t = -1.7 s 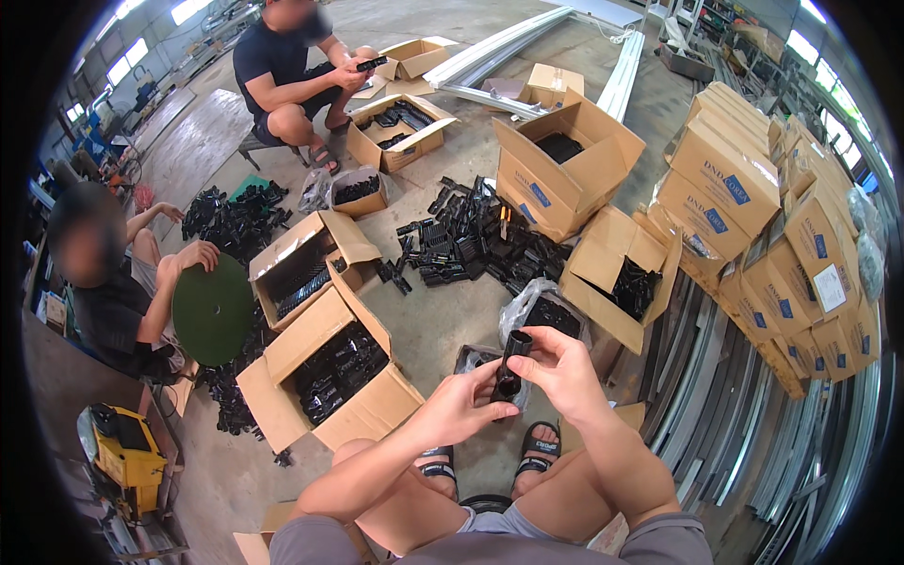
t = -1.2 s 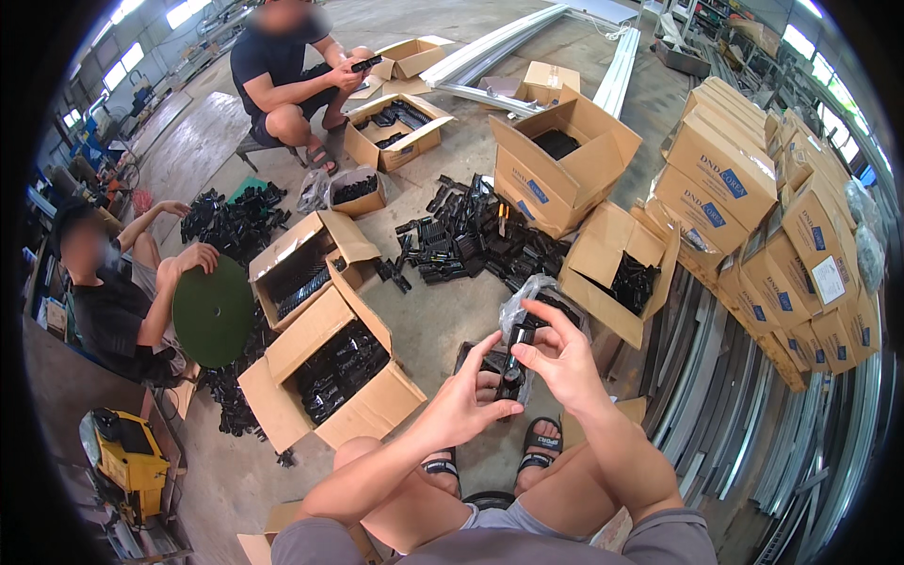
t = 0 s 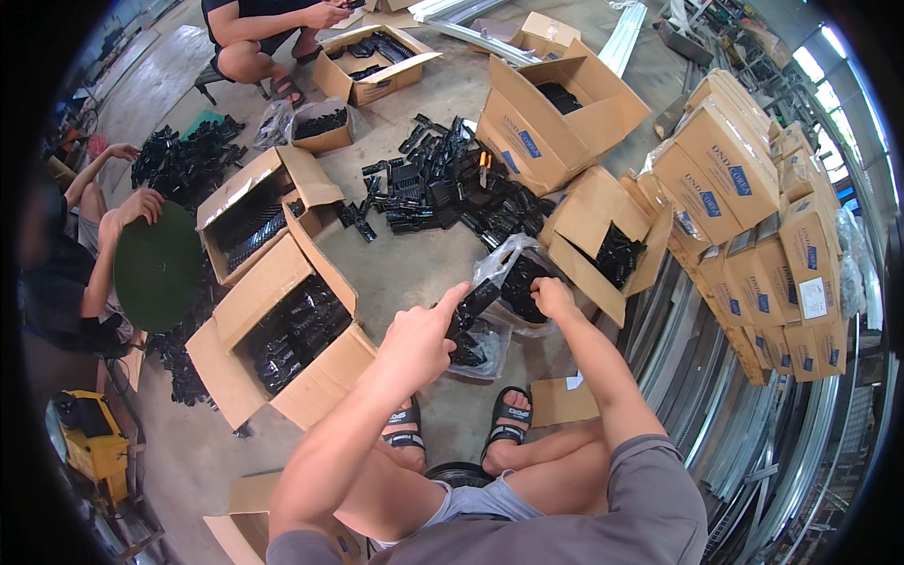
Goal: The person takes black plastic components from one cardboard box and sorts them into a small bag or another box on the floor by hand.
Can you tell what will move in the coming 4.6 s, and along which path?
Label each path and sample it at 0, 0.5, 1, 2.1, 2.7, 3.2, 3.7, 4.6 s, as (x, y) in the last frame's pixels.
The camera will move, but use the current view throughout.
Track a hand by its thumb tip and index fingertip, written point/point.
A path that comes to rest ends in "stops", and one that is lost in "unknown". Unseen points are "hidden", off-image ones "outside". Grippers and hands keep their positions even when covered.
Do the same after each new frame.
black plastic hinge component: (469, 311) (470, 306) (467, 301) (488, 335) (466, 330) (425, 263) (473, 253) (473, 284)
left hand: (447, 346)/(461, 286) (448, 343)/(457, 280) (440, 336)/(450, 271) (454, 361)/(475, 300) (450, 354)/(467, 303) (446, 297)/(415, 228) (487, 292)/(464, 226) (481, 336)/(453, 254)
right hand: (534, 293)/(532, 287) (526, 303)/(527, 295) (530, 296)/(527, 291) (503, 337)/(499, 328) (530, 294)/(529, 287) (463, 339)/(465, 334) (471, 342)/(473, 338) (523, 288)/(527, 270)

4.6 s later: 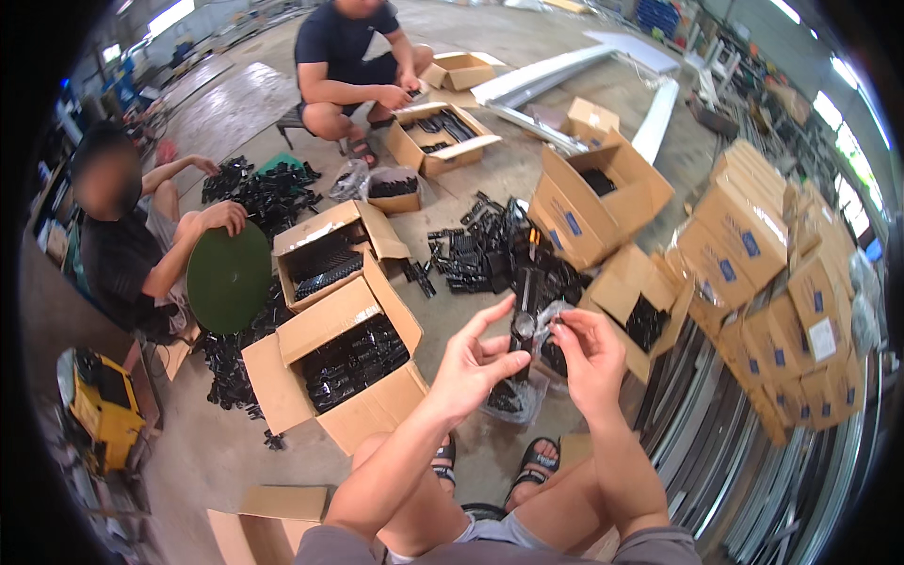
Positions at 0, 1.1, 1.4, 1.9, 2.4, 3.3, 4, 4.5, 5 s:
black plastic hinge component: (524, 321) (550, 345) (552, 349) (547, 348) (547, 353) (537, 341) (539, 368) (547, 381) (546, 376)
left hand: (527, 357)/(511, 299) (546, 386)/(539, 322) (547, 390)/(543, 327) (542, 390)/(534, 328) (541, 393)/(536, 330) (520, 342)/(526, 346) (542, 397)/(537, 360) (548, 401)/(553, 379) (542, 399)/(535, 375)
right hand: (559, 328)/(563, 315) (575, 337)/(572, 339) (580, 340)/(574, 345) (570, 346)/(572, 347) (579, 342)/(571, 355) (554, 368)/(563, 356) (551, 363)/(556, 338) (560, 367)/(560, 352) (557, 371)/(557, 351)

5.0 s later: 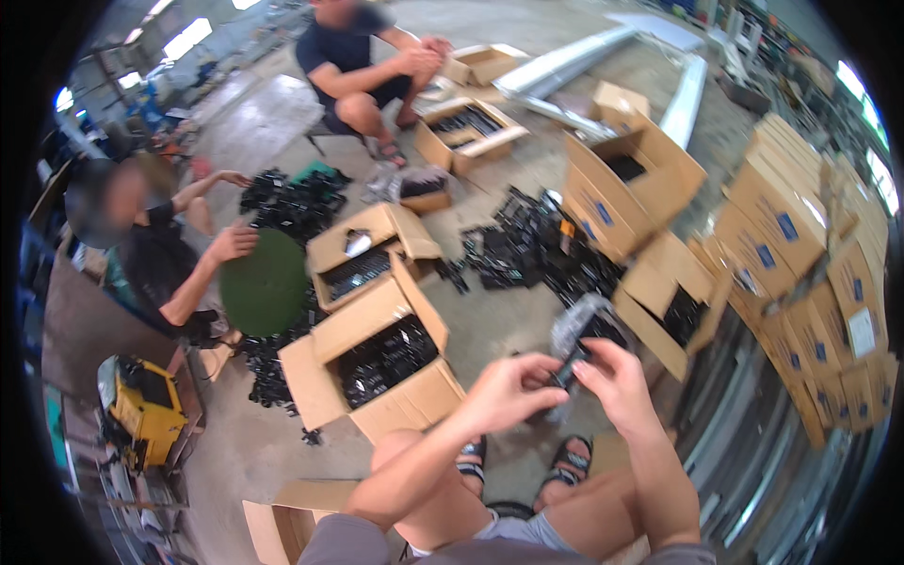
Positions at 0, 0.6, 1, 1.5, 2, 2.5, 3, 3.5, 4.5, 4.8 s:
black plastic hinge component: (566, 371) (557, 372) (540, 365) (525, 341) (528, 337) (527, 332) (529, 348) (533, 347) (534, 318) (512, 329)
left hand: (562, 396)/(558, 371) (553, 409)/(550, 365) (528, 398)/(537, 342) (507, 372)/(519, 328) (505, 366)/(518, 325) (507, 362)/(514, 322) (518, 373)/(523, 326) (522, 373)/(528, 326) (530, 353)/(528, 299) (515, 352)/(506, 301)
right hand: (577, 367)/(579, 345) (581, 357)/(576, 341) (585, 341)/(572, 333) (600, 351)/(604, 348) (580, 350)/(585, 346) (569, 280)/(566, 273) (542, 338)/(541, 334) (550, 340)/(550, 336) (536, 388)/(538, 387) (519, 396)/(528, 389)

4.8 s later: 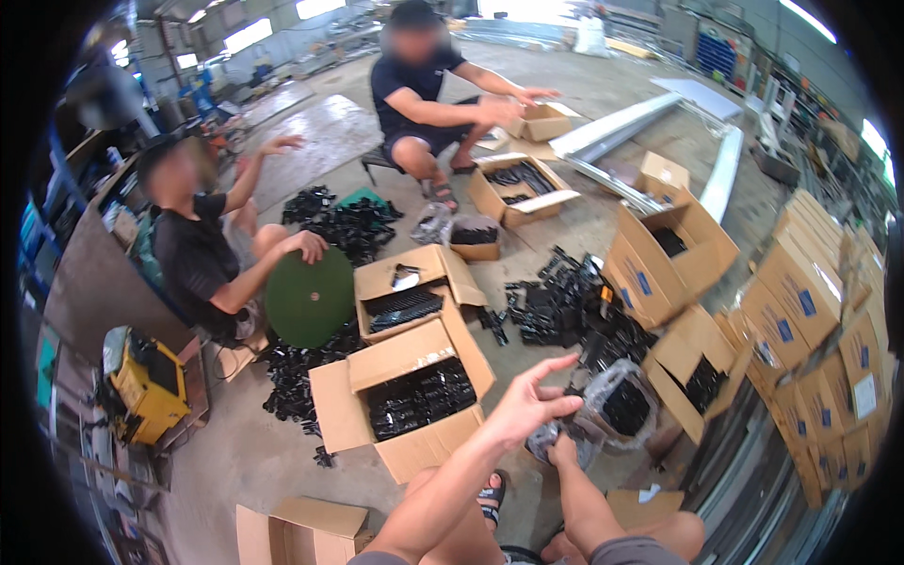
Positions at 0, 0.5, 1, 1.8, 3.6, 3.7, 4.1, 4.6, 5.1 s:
black plastic hinge component: (578, 381) (598, 368) (588, 378) (614, 394) (609, 399) (610, 400) (612, 405) (595, 379) (419, 402)
left hand: (580, 403)/(575, 355) (596, 395)/(591, 349) (589, 396)/(583, 345) (607, 430)/(602, 374) (603, 430)/(599, 380) (605, 428)/(600, 379) (606, 431)/(603, 392) (587, 410)/(588, 359) (410, 407)/(418, 389)
right hand: (547, 447)/(555, 441) (558, 445)/(558, 442) (606, 399)/(612, 395) (632, 391)/(636, 380) (661, 403)/(647, 422) (662, 403)/(650, 421) (636, 404)/(642, 391) (652, 402)/(650, 400) (635, 416)/(632, 414)

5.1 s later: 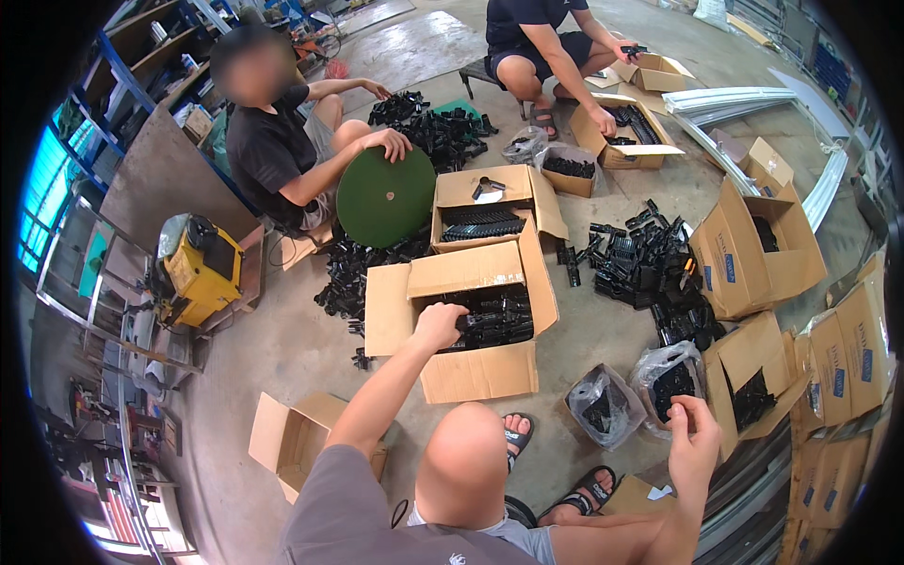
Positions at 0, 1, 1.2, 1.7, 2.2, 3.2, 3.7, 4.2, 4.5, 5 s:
black plastic hinge component: hidden hidden hidden hidden (660, 323) (670, 369) (665, 403) (690, 375) (671, 388) (671, 406)
left hand: (454, 327)/(468, 311) (505, 298)/(493, 285) (497, 309)/(490, 305) (473, 412)/(490, 427) (592, 450)/(602, 451) (571, 519)/(562, 514) outside (694, 380)/(696, 373) (681, 386)/(683, 392) (673, 419)/(666, 392)
right hand: (680, 406)/(677, 402) (642, 397)/(644, 389) (660, 393)/(660, 389) (663, 348)/(667, 359) (663, 337)/(670, 334) (660, 389)/(675, 391) (654, 424)/(676, 424) (680, 392)/(690, 401) (695, 384)/(697, 371) (694, 384)/(695, 383)

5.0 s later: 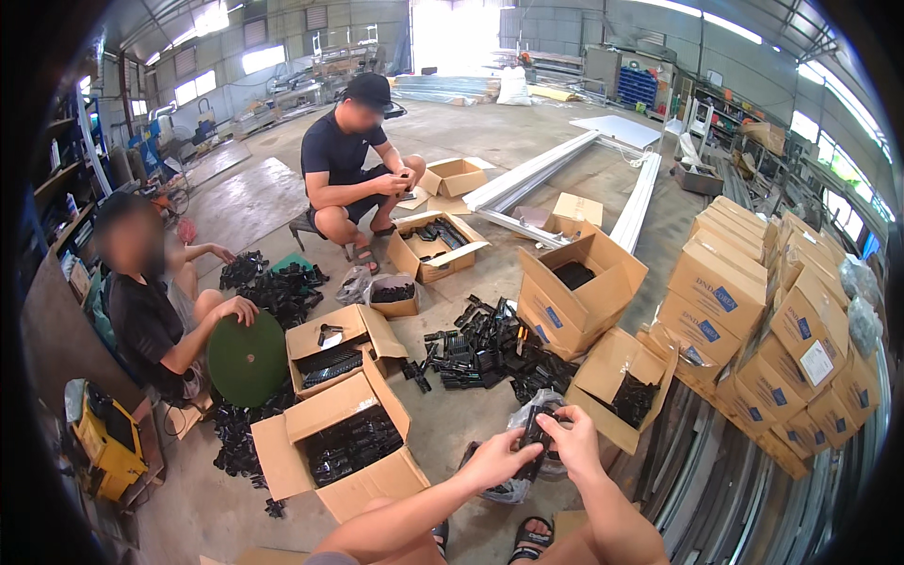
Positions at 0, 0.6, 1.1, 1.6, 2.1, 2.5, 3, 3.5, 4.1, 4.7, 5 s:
black plastic hinge component: (533, 442) (521, 440) (533, 437) (527, 441) (529, 450) (530, 454) (526, 444) (531, 445) (521, 429) (492, 414) (489, 412)
left hand: (538, 449)/(525, 434) (525, 446)/(520, 429) (528, 457)/(534, 428) (521, 467)/(526, 431) (518, 481)/(531, 432) (522, 482)/(533, 432) (521, 477)/(527, 422) (523, 480)/(530, 425) (508, 467)/(516, 413) (489, 442)/(492, 395) (478, 441)/(482, 394)
right hand: (540, 417)/(545, 415) (547, 423)/(538, 422) (551, 420)/(548, 412) (538, 431)/(542, 412) (545, 431)/(547, 416) (548, 431)/(549, 419) (543, 427)/(541, 410) (549, 424)/(545, 411) (580, 385)/(565, 383) (567, 433)/(567, 431) (558, 431)/(557, 427)

